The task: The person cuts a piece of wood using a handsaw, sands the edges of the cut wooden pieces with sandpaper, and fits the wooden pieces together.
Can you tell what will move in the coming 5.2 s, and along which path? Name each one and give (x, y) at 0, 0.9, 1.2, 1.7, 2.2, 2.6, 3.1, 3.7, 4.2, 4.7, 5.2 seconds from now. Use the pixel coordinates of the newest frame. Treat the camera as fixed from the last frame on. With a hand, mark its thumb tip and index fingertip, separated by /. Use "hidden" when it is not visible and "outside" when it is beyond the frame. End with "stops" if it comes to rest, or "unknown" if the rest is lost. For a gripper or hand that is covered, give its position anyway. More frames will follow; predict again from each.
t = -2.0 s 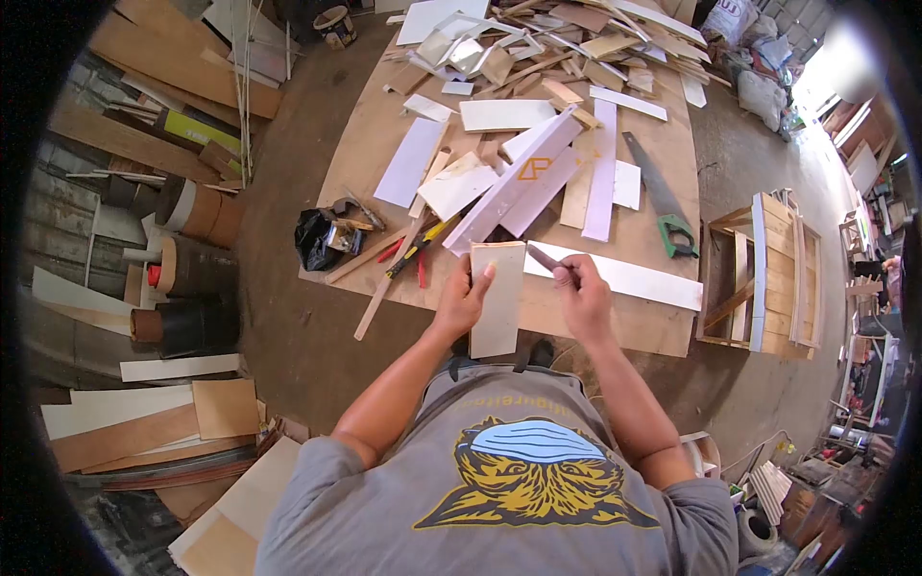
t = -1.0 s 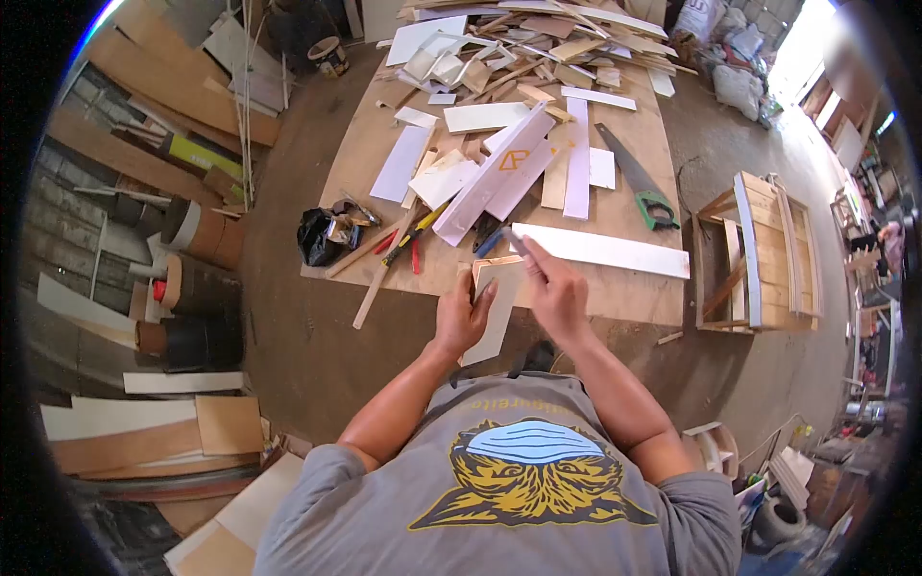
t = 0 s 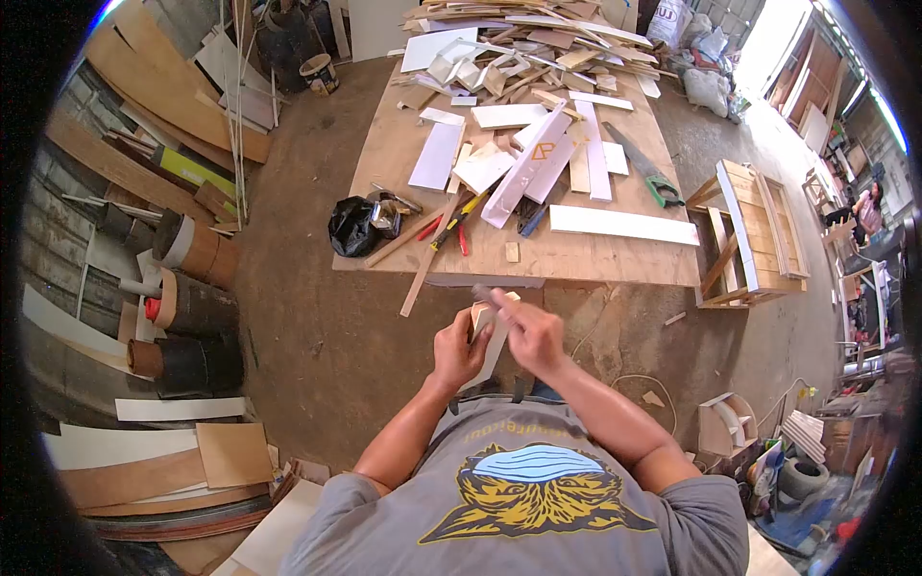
short white-faced wooden board: (488, 338) (494, 335) (499, 332) (508, 332) (498, 335) (496, 340) (496, 345) stops
folded dark sandpaper: (487, 295) (502, 294) (541, 277) (526, 288) (520, 289) (496, 306) (503, 288) (473, 297) (490, 293) (528, 274) (513, 282)
left hand: (488, 328)/(479, 313) (494, 323)/(486, 304) (493, 305)/(488, 285) (530, 330)/(515, 281) (509, 346)/(518, 293) (501, 341)/(513, 303) (476, 317)/(499, 307) (476, 322)/(492, 310) (488, 322)/(499, 297) (488, 320)/(516, 300) (470, 294)/(511, 295)
right hand: (504, 312)/(499, 293) (515, 309)/(513, 287) (556, 283)/(550, 290) (538, 301)/(533, 292) (532, 297)/(528, 280) (516, 318)/(508, 301) (515, 299)/(512, 276) (499, 306)/(492, 288) (507, 306)/(497, 284) (539, 283)/(540, 268) (520, 297)/(519, 275)

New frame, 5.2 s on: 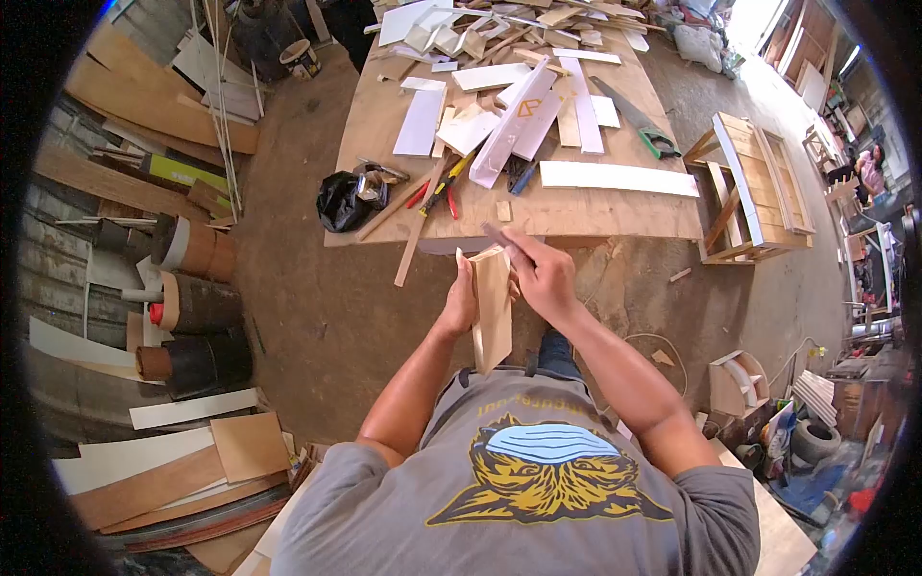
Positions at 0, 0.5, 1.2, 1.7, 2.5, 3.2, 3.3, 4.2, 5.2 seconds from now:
short white-faced wooden board: (491, 308) (502, 321) (501, 315) (497, 308) (485, 306) (485, 296) (482, 293) (481, 290) (487, 296)
folded dark sandpaper: (496, 236) (472, 256) (485, 252) (503, 247) (529, 236) (482, 273) (495, 254) (507, 233) (466, 266)
left hand: (454, 253)/(499, 253) (452, 250)/(492, 250) (452, 249)/(503, 247) (448, 250)/(502, 248) (437, 266)/(505, 252) (485, 297)/(497, 246) (486, 295)/(492, 243) (482, 303)/(502, 255) (453, 275)/(498, 247)
right hand: (504, 251)/(501, 228) (491, 267)/(484, 247) (505, 259)/(503, 238) (517, 259)/(511, 237) (539, 243)/(540, 235) (496, 279)/(487, 263) (505, 266)/(498, 251) (517, 239)/(511, 226) (488, 272)/(480, 255)

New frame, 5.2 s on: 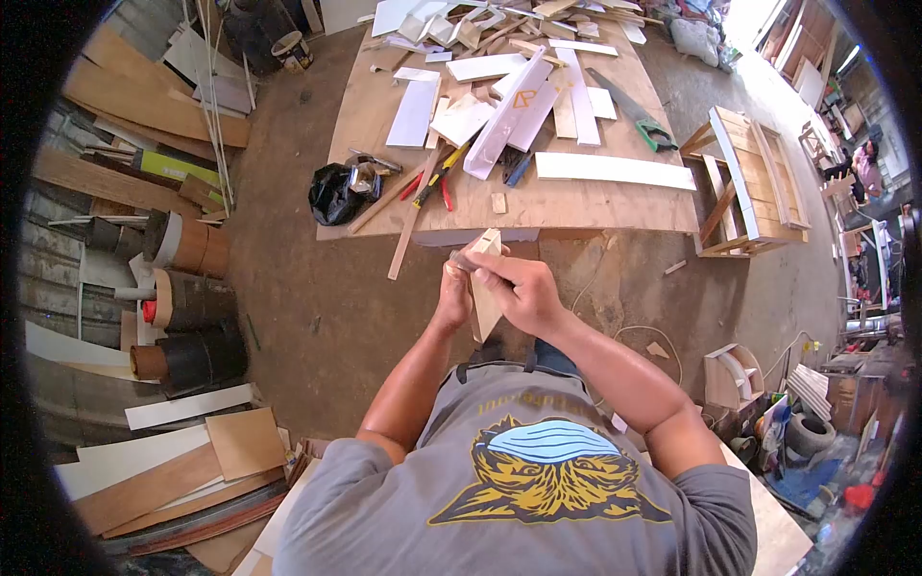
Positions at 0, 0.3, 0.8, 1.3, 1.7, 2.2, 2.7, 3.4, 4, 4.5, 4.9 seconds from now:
short white-faced wooden board: (484, 291) (490, 284) (489, 284) (468, 273) (473, 266) (532, 255) (608, 235) (645, 235) (626, 238) (621, 238) (630, 230)
folded dark sandpaper: (462, 261) (463, 260) (466, 263) (531, 246) (523, 226) (581, 184) (623, 185) (666, 219) (658, 210) stops
left hand: (449, 270)/(495, 240) (445, 263)/(491, 233) (436, 258)/(494, 243) (388, 271)/(426, 233) (405, 272)/(442, 260) (473, 275)/(507, 271) (634, 275)/(598, 211) (664, 272)/(636, 212) (652, 274)/(632, 211) (646, 271)/(632, 212) (653, 259)/(624, 203)
right hand: (485, 267)/(477, 250) (479, 277)/(473, 253) (481, 276)/(478, 254) (535, 254)/(529, 259) (532, 234)/(523, 245) (584, 195)/(575, 203) (631, 193)/(626, 189) (675, 225)/(672, 212) (668, 216)/(663, 206) stops

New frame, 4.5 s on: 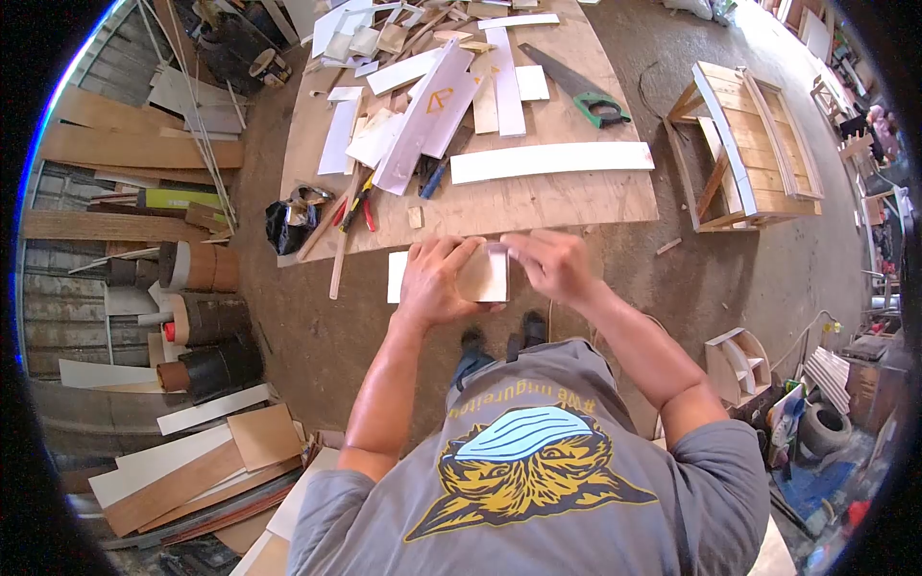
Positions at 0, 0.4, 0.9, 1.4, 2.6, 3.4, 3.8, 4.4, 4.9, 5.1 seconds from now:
short white-faced wooden board: (458, 275) (471, 264) (477, 253) (485, 258) (474, 272) (468, 263) (469, 262) (464, 273) (491, 255) (495, 230)
folded dark sandpaper: (498, 248) (495, 242) (484, 249) (494, 219) (457, 228) (482, 231) (487, 226) (492, 227) (514, 209) (540, 220)
left hand: (496, 308)/(475, 241) (500, 295)/(469, 230) (498, 284)/(467, 229) (501, 293)/(483, 237) (423, 258)/(474, 224) (483, 307)/(476, 235) (484, 297)/(478, 237) (431, 235)/(450, 230) (456, 205)/(476, 202) (459, 184)/(480, 184)
right hand: (517, 251)/(506, 241) (509, 252)/(499, 239) (504, 257)/(494, 244) (509, 223)/(502, 211) (483, 241)/(464, 214) (500, 236)/(487, 225) (498, 237)/(486, 219) (503, 234)/(495, 215) (528, 223)/(519, 204) (543, 233)/(541, 214)

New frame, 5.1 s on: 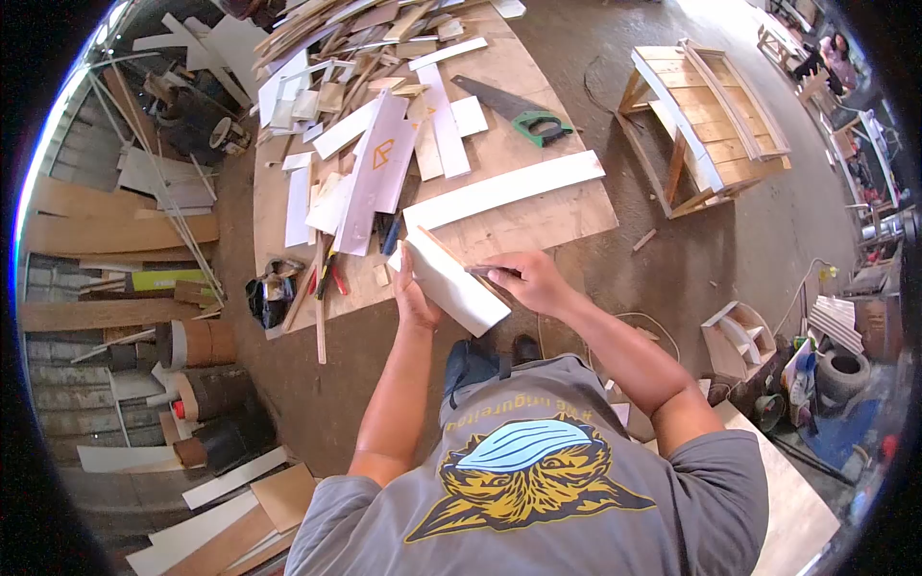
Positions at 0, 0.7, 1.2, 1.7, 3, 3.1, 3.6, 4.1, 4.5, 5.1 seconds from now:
short white-faced wooden board: (449, 281) (486, 239) (505, 233) stops
long white-faced wooden board: (504, 189) (504, 189) (504, 189) (507, 190) (542, 115) (525, 108) (411, 127) (388, 157) (383, 146) (376, 147)
folded dark sandpaper: (483, 269) (503, 208) (547, 184) (591, 185) (597, 87) (580, 67) (411, 69) (418, 122) (360, 84) (348, 76)
left hand: (402, 249)/(424, 241) (455, 220)/(458, 237) (480, 236)/(455, 250) (534, 198)/(524, 162) (531, 137)/(520, 127) (508, 138)/(499, 130) (440, 141)/(387, 96) (398, 185)/(363, 128) (391, 162)/(359, 120) (371, 160)/(366, 114)
right hand: (487, 282)/(483, 262) (497, 216)/(515, 216) (540, 187)/(548, 193) (581, 182)/(578, 193) (594, 85)/(591, 98) (578, 66)/(569, 79) (406, 75)/(396, 91) (427, 129)/(415, 110) (393, 95)/(359, 76) (380, 83)/(348, 67)

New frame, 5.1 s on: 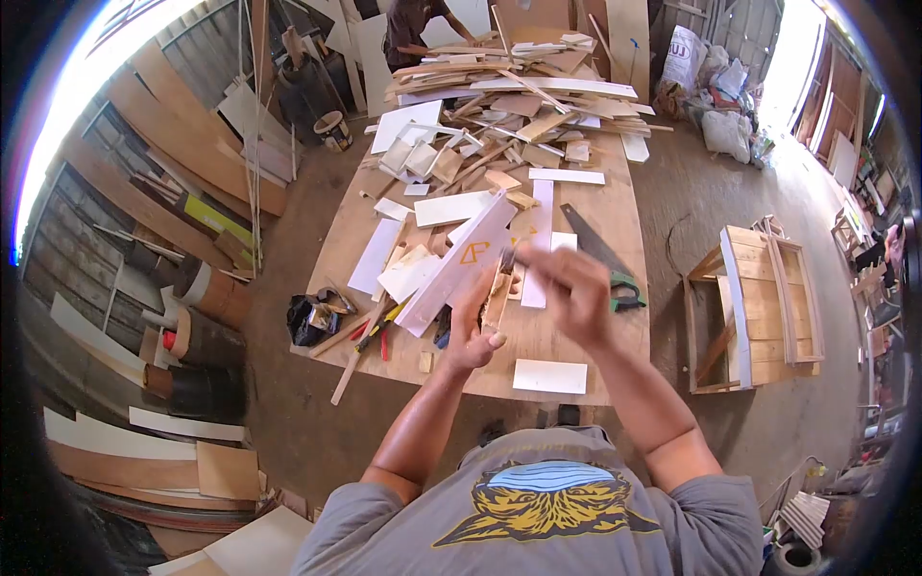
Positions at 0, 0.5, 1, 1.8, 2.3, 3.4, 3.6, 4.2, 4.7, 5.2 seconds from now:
short white-faced wooden board: (550, 376) (550, 376) (550, 376) (550, 376) (550, 376) (550, 376) (550, 376) (550, 376) (542, 376) (560, 335)
long white-faced wooden board: (496, 298) (492, 304) (489, 308) (485, 306) (489, 302) (490, 298) (485, 301) (478, 299) (429, 307) (430, 345)
folded dark sandpaper: (514, 251) (519, 248) (536, 246) (496, 249) (498, 246) (519, 227) (491, 250) (502, 236) (558, 311) (578, 339)
left hand: (499, 337)/(502, 266) (494, 338)/(507, 277) (477, 336)/(505, 277) (473, 326)/(498, 274) (478, 319)/(505, 277) (476, 315)/(503, 269) (471, 317)/(500, 274) (472, 321)/(483, 258) (373, 302)/(387, 255) (298, 357)/(316, 307)
right hand: (538, 270)/(520, 246) (543, 265)/(529, 236) (536, 261)/(536, 234) (522, 259)/(498, 247) (527, 249)/(501, 243) (528, 240)/(509, 228) (518, 259)/(497, 248) (518, 250)/(506, 229) (549, 382)/(558, 351) (570, 349)/(582, 334)

